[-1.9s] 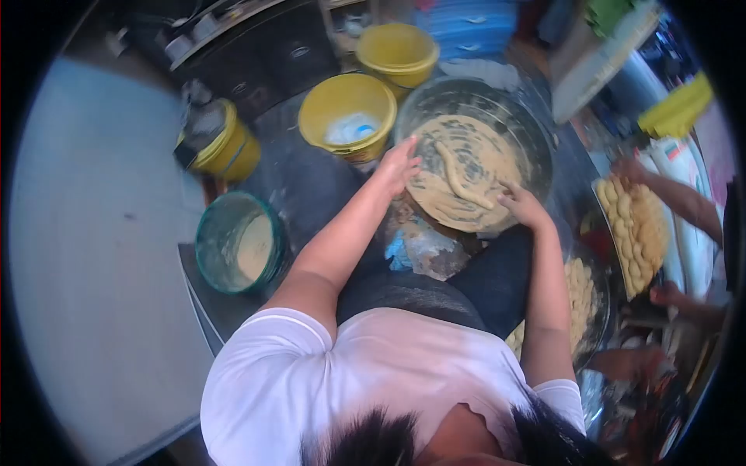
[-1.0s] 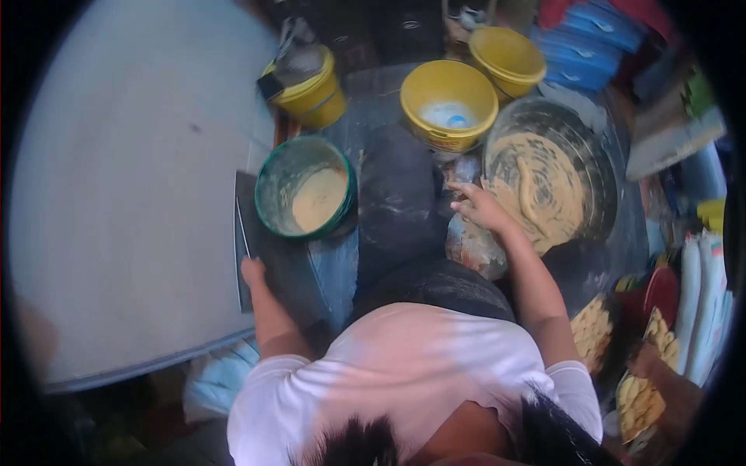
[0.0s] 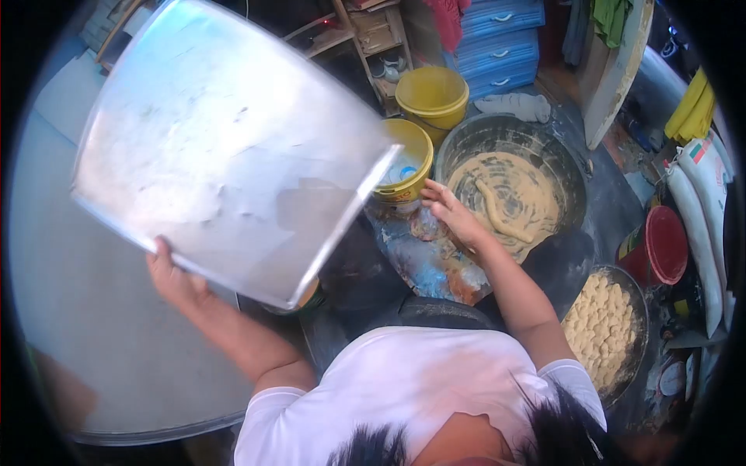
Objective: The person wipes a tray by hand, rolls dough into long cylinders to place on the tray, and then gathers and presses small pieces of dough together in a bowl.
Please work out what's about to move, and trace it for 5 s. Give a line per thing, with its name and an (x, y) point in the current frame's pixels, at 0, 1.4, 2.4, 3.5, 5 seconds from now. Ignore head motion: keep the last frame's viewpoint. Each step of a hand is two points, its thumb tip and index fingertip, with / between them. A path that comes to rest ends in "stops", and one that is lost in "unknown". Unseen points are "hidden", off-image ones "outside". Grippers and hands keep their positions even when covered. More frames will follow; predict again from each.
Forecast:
rectangular metal baking tray: (227, 151) (393, 142) (395, 145) (392, 151) (387, 143)
left hand: (157, 237)/(161, 227) (363, 170)/(347, 164) (390, 192)/(389, 171) (398, 189)/(392, 170) (366, 137)/(371, 143)
right hand: (426, 206)/(426, 185) (433, 187)/(441, 181) (455, 182)/(462, 167) (394, 123)/(401, 110) (380, 137)/(375, 149)

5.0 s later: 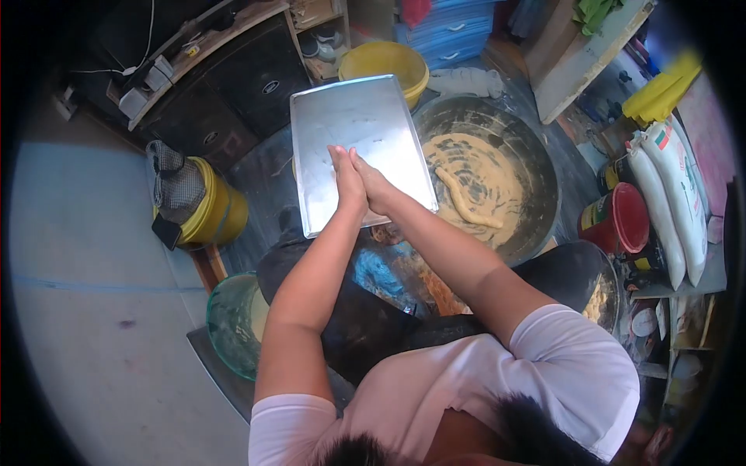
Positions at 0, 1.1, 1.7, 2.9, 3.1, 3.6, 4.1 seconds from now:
left hand: (331, 146)/(329, 149) (332, 164)/(308, 165) (361, 197)/(316, 170) (360, 206)/(318, 167) (353, 172)/(315, 164) (355, 172)/(323, 160) unknown

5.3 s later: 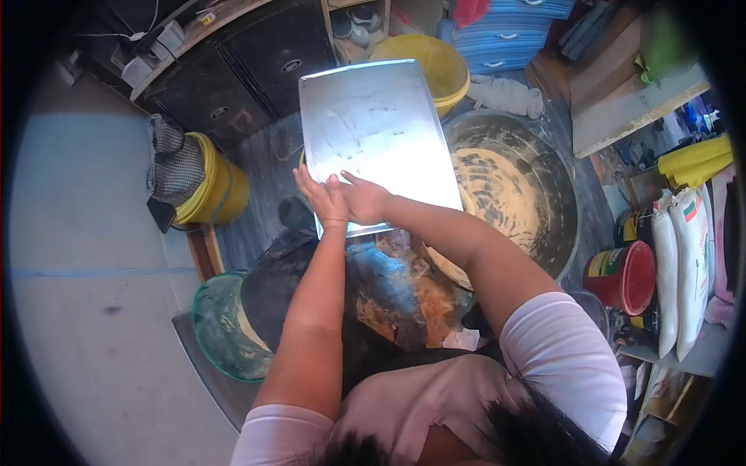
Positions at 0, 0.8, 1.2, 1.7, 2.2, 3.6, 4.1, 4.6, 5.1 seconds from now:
rectangular metal baking tray: (377, 146) (382, 142) (382, 159) stops
left hand: (338, 171)/(301, 162) (359, 161)/(328, 152) (379, 181)/(359, 168) (427, 294)/(422, 256) (339, 228)/(347, 223) (344, 188)/(334, 201) (458, 253)/(453, 241) (437, 312)/(448, 276) (416, 306)/(415, 290)
right hand: (339, 214)/(322, 191) (337, 247)/(336, 223) (387, 259)/(380, 251) (430, 239)/(384, 250) (404, 318)/(399, 301) (405, 222)/(415, 193) (445, 247)/(439, 241) (453, 289)/(424, 287) (493, 264)/(499, 259)

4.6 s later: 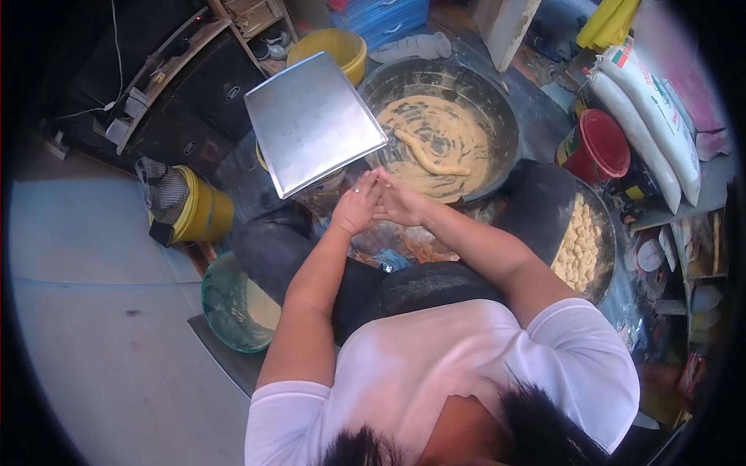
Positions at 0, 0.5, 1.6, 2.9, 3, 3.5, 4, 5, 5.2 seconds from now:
long thick dough rope: (427, 161) (427, 158) (413, 172) (428, 104) (431, 113) (425, 110) (419, 115) (460, 121) (461, 87)
left hand: (389, 208)/(383, 173) (386, 230)/(383, 219) (400, 209)/(393, 204) (451, 25)/(437, 24) (457, 51)/(439, 41) (441, 7)/(445, 30) (425, 120)/(399, 110) (476, 125)/(455, 113) (490, 89)/(480, 92)
right hand: (379, 171)/(359, 181) (443, 171)/(451, 170) (433, 189)/(434, 175) (431, 163)/(436, 149) (427, 155)/(430, 142) (428, 164)/(430, 162) (454, 133)/(449, 121) (475, 124)/(467, 121) (465, 120)/(458, 113)

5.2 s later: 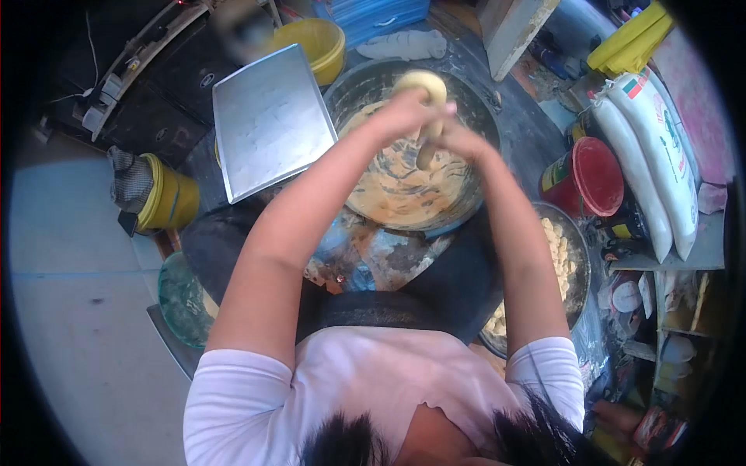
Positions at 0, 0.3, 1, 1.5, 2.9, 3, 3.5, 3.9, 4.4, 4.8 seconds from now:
long thick dough rope: (434, 99) (442, 68) (423, 142) (391, 143) (325, 116) (325, 116) (326, 113) (318, 104) (319, 109) (312, 90)
left hand: (454, 110)/(445, 111) (415, 50)/(426, 54) (422, 158)/(407, 140) (364, 186)/(365, 164) (308, 160)/(310, 156) (309, 160)/(311, 156) (318, 164)/(311, 149) (317, 156)/(310, 140) (311, 141)/(308, 134) (323, 149)/(322, 140)
right hand: (427, 140)/(421, 130) (454, 66)/(452, 48) (441, 165)/(431, 152) (374, 104)/(335, 88) (307, 50)/(313, 41) (303, 49)/(308, 38) (294, 62)/(295, 50) (300, 99)/(306, 78) (327, 130)/(330, 124) (293, 117)/(290, 100)

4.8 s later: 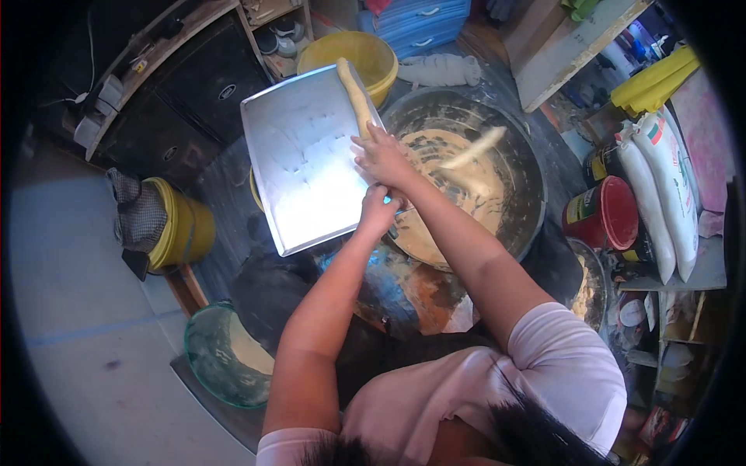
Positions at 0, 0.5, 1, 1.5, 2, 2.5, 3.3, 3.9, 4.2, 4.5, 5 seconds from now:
long thick dough rope: (366, 119) (368, 123) (369, 134) stops
shorter thin dough rope: (474, 149) (474, 149) (474, 149) (474, 149) (474, 149) (417, 139) (418, 193) stops
left hand: (399, 199)/(393, 186) (406, 198)/(395, 181) (416, 207)/(409, 185) (425, 262)/(427, 252) (427, 251)/(423, 242) (425, 253)/(421, 245) (424, 259)/(419, 252) stops
right hand: (361, 157)/(356, 134) (371, 149)/(365, 129) (451, 214)/(455, 211) (400, 241)/(408, 241) (434, 136)/(431, 135) (400, 197)/(401, 180) (433, 183)/(435, 177) (430, 177)/(431, 175) (478, 142)/(479, 140) (443, 174)/(457, 172) (422, 188)/(423, 173)

